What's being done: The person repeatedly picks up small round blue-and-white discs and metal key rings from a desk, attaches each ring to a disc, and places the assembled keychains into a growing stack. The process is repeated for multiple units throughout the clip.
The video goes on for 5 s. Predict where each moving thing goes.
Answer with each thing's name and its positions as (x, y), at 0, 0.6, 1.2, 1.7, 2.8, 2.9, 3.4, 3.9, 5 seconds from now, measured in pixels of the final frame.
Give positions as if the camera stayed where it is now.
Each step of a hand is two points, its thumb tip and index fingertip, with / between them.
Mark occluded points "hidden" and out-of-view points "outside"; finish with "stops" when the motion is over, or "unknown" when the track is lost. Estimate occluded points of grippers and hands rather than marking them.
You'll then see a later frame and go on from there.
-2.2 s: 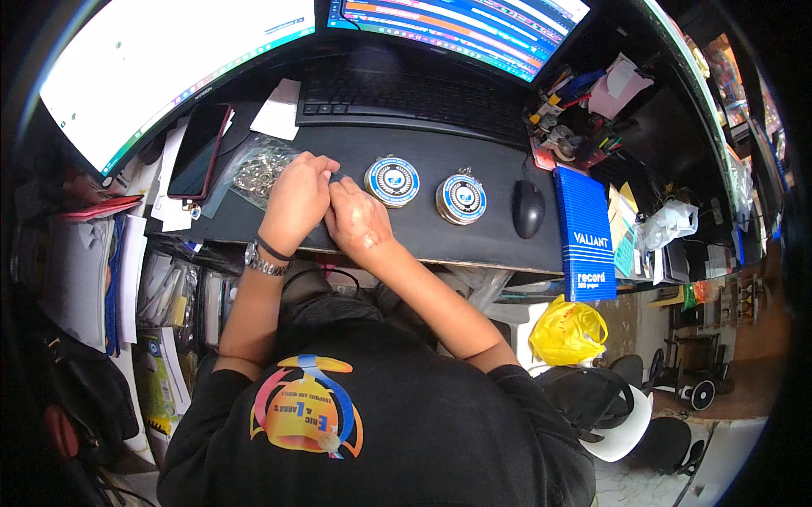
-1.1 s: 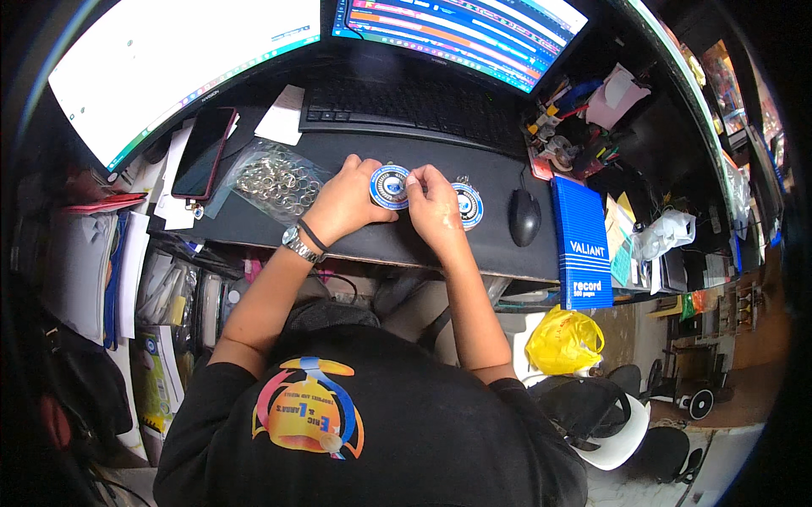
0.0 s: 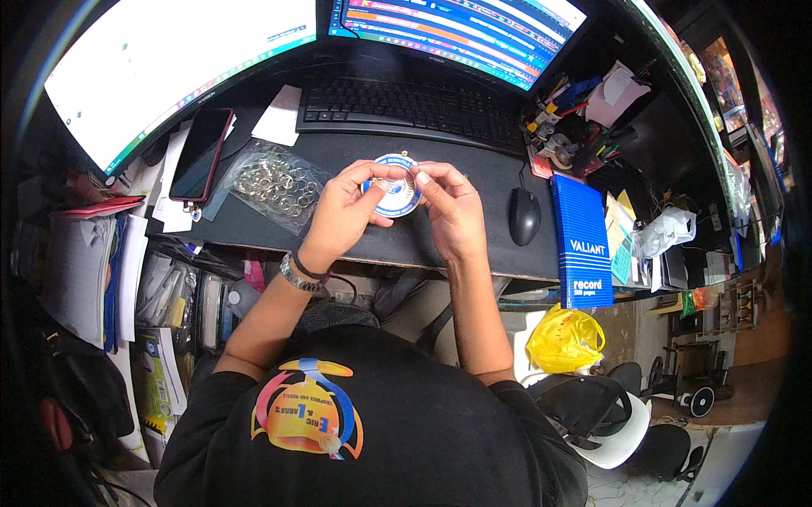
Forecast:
round blue-and-white disc: (395, 186) (400, 194) (395, 192) (395, 192) (398, 208) (399, 209) (401, 205) (404, 208) (404, 211)
small metal key ring: (410, 174) (414, 191) (412, 193) (413, 203) (428, 191) (429, 191) (428, 190) (433, 196) (431, 197)
left hand: (389, 184)/(401, 168) (404, 195)/(406, 191) (405, 201)/(401, 193) (405, 199)/(400, 192) (397, 212)/(391, 202) (397, 211)/(387, 203) (399, 209)/(387, 207) (398, 214)/(389, 213) (399, 216)/(388, 214)
right hand: (419, 178)/(416, 172) (412, 201)/(414, 192) (414, 203)/(420, 190) (416, 216)/(421, 202) (437, 197)/(444, 190) (436, 198)/(444, 191) (436, 198)/(443, 190) (442, 199)/(446, 195) (443, 204)/(444, 198)

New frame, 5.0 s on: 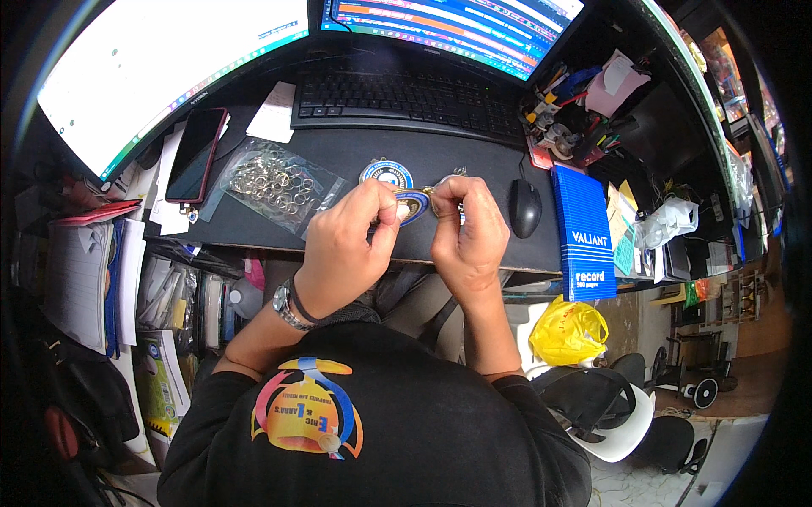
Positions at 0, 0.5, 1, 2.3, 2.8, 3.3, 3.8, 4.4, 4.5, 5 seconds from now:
round blue-and-white disc: (401, 207) (403, 204) (406, 218) (431, 227) (435, 224) (465, 197) stops
small metal key ring: (429, 191) (430, 191) (432, 202) (445, 216) (444, 216) (480, 180) hidden hidden hidden hidden
clear plastic bag of metal rings: (273, 183) (273, 183) (273, 183) (273, 183) (273, 183) (273, 183) (275, 189) (256, 175) (258, 174) (271, 180)
left hand: (396, 211)/(384, 210) (387, 219)/(387, 217) (399, 221)/(380, 222) (412, 235)/(383, 235) (411, 234)/(385, 234) (389, 216)/(380, 180) (282, 177)/(285, 164) (311, 164)/(317, 158) (322, 164)/(328, 160) (382, 205)/(367, 167)
right hand: (441, 198)/(442, 192) (431, 202)/(439, 193) (427, 209)/(427, 188) (437, 233)/(443, 199) (436, 238)/(440, 203) (476, 190)/(474, 182) (455, 179)/(464, 168) (315, 202)/(320, 195) (318, 201)/(318, 192) (395, 184)/(406, 183)

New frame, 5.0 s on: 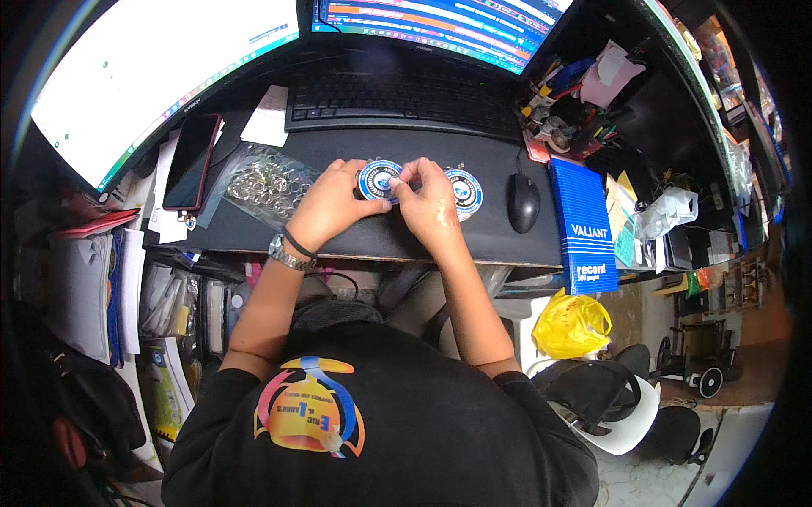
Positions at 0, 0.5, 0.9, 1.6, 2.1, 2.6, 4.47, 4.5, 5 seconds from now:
round blue-and-white disc: (381, 181) (381, 181) (383, 183) (378, 197) (377, 200) (380, 208) (384, 243) (383, 242) (389, 237)
small metal key ring: hidden hidden (406, 159) (409, 175) (407, 179) (412, 184) (419, 219) stops
left hand: (379, 204)/(363, 167) (382, 213)/(365, 164) (381, 187)/(374, 178) (387, 197)/(383, 185) (387, 201)/(382, 190) (391, 206)/(384, 192) (393, 239)/(390, 222) stops
right hand: (391, 183)/(402, 181) (389, 177)/(401, 176) (400, 162)/(407, 161) (411, 179)/(425, 174) (410, 183)/(424, 178) (419, 183)/(427, 179) (415, 238)/(414, 207) stops

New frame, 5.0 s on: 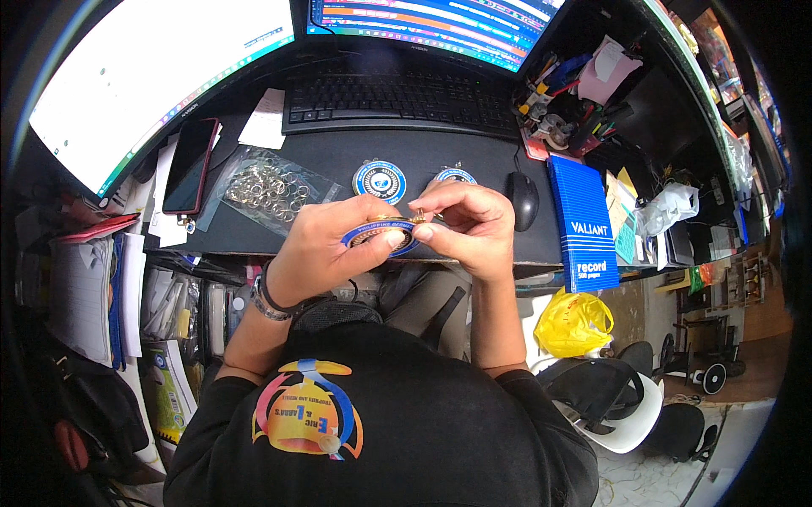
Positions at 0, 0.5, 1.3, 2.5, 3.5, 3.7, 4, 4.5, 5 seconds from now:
round blue-and-white disc: (381, 237) (387, 242) (461, 185) stops
round blue-and-white disc: (379, 181) (379, 181) (379, 181) (379, 181) (381, 184) (380, 182) (377, 183) (381, 195) (382, 202)
small metal key ring: hidden hidden hidden (316, 197) (396, 161) (399, 162) (407, 170) (402, 181) (406, 184)
left hand: (394, 241)/(389, 223) (397, 243)/(394, 227) (312, 172)/(310, 165) (282, 172)/(290, 162) (385, 187)/(369, 152) (385, 178)/(383, 147) (386, 179)/(390, 169) (393, 182)/(388, 180) (399, 192)/(391, 186)
right hand: (414, 235)/(415, 205) (416, 240)/(420, 210) (481, 173)/(485, 169) (322, 210)/(321, 200) (400, 163)/(396, 159) (404, 170)/(402, 161) (413, 172)/(414, 166) (406, 191)/(408, 172) (408, 189)/(418, 181)

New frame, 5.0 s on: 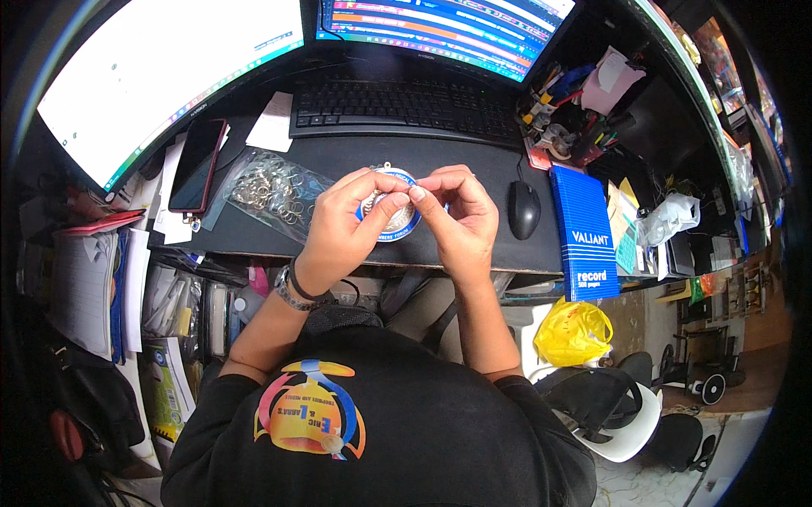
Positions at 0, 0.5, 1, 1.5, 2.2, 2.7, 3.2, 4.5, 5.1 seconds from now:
round blue-and-white disc: (387, 205) (385, 213) (389, 229) (387, 231) (390, 228) (390, 229) (388, 231) (389, 239) (387, 238)
left hand: (403, 197)/(395, 192) (403, 203)/(396, 200) (404, 222)/(386, 180) (408, 225)/(386, 187) stops
right hand: (412, 195)/(422, 188) (413, 200)/(423, 195) (421, 196)/(425, 191) (417, 204)/(421, 198) stops

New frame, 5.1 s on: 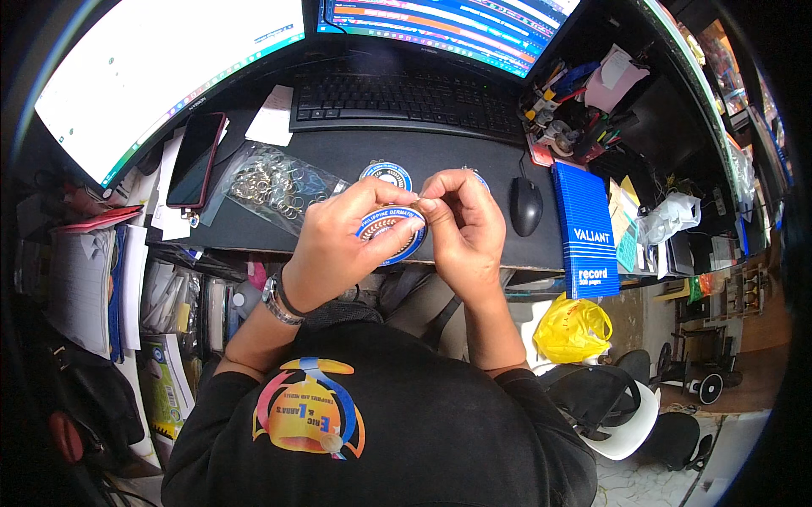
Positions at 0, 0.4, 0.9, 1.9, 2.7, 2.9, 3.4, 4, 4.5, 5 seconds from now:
round blue-and-white disc: (390, 234) (389, 237) (391, 241) (388, 233) (391, 240) (392, 248) (396, 251) (398, 253) (396, 249) (451, 203)
small metal key ring: (417, 199) (418, 201) (420, 208) (416, 214) (424, 220) (425, 225) (425, 230) (427, 233) (427, 234) (469, 176)
left hand: (414, 226)/(405, 200) (414, 228)/(405, 203) (416, 232)/(406, 209) (411, 232)/(396, 213) (418, 248)/(402, 226) (420, 247)/(400, 223) (422, 254)/(399, 228) (425, 257)/(404, 228) (422, 258)/(400, 232) (412, 230)/(397, 177)
right hand: (424, 199)/(427, 196) (424, 199)/(429, 198) (428, 205)/(432, 205) (427, 215)/(430, 214) (416, 230)/(416, 209) (418, 236)/(416, 206) (425, 248)/(424, 215) (431, 254)/(429, 220) (426, 251)/(427, 228) (470, 184)/(470, 174)

